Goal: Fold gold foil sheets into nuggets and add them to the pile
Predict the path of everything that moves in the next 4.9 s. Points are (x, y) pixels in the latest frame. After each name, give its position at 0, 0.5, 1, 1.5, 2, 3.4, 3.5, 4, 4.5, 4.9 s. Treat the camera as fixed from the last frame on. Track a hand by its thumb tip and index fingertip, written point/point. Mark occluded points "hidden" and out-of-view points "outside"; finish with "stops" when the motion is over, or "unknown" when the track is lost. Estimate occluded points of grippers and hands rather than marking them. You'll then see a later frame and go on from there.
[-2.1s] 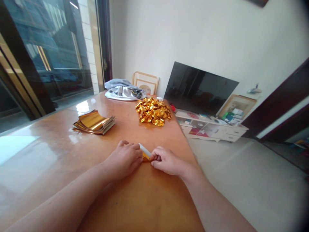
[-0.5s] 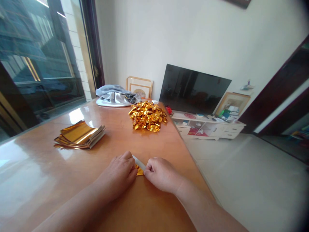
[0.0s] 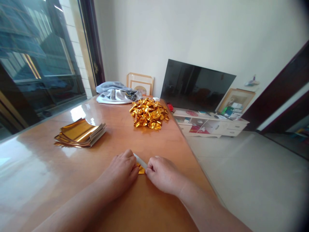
left hand: (138, 166)/(134, 172) (137, 166)/(139, 169) (137, 167)/(140, 170) (136, 169)/(141, 170) (136, 169)/(143, 168) (138, 166)/(143, 166) (138, 165)/(142, 166) (138, 165)/(143, 167) (135, 163)/(139, 167) (132, 171)/(134, 166)
right hand: (149, 170)/(152, 174) (150, 171)/(152, 171) (152, 171)/(152, 170) (150, 171)/(152, 170) (149, 171)/(153, 170) (139, 173)/(142, 171) (139, 173)/(142, 171) (136, 175)/(141, 170) (146, 164)/(151, 168) (148, 160)/(149, 161)

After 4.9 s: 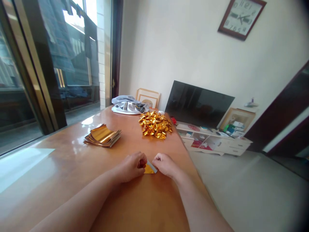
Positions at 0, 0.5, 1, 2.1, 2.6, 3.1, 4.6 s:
folded gold foil sheet: (149, 168) (148, 166) (150, 156) (151, 153) (149, 153) (149, 156) (148, 159)
left hand: (142, 170)/(144, 166) (145, 170)/(143, 160) (145, 150)/(148, 150) (155, 155)/(154, 157) (153, 156)/(154, 158) (152, 153)/(153, 157) (146, 150)/(152, 158)
right hand: (154, 163)/(155, 165) (150, 167)/(153, 167) (157, 157)/(158, 158) (155, 154)/(157, 153) (155, 154)/(152, 151) (155, 154)/(151, 150) (153, 157)/(148, 152)

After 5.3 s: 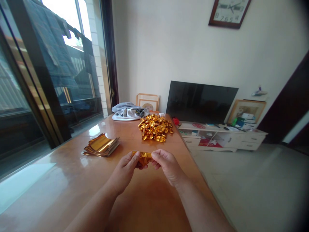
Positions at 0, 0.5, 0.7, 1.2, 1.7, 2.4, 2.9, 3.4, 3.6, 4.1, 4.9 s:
folded gold foil sheet: (143, 159) (144, 158) (144, 158) (145, 158) (144, 161) (144, 162) (142, 160) (127, 183) outside hidden hidden
left hand: (141, 154)/(146, 161) (141, 153)/(146, 160) (141, 152)/(146, 160) (142, 155)/(144, 153) (146, 159)/(143, 155) (145, 158)/(145, 160) (144, 157)/(144, 158) (130, 179)/(131, 177) outside/(114, 223) unknown
right hand: (154, 153)/(152, 158) (152, 157)/(152, 158) (153, 156)/(153, 158) (154, 157)/(154, 159) (152, 159)/(152, 161) (149, 160)/(152, 162) (149, 156)/(151, 160) (138, 178)/(142, 180) (125, 226)/(131, 222) unknown

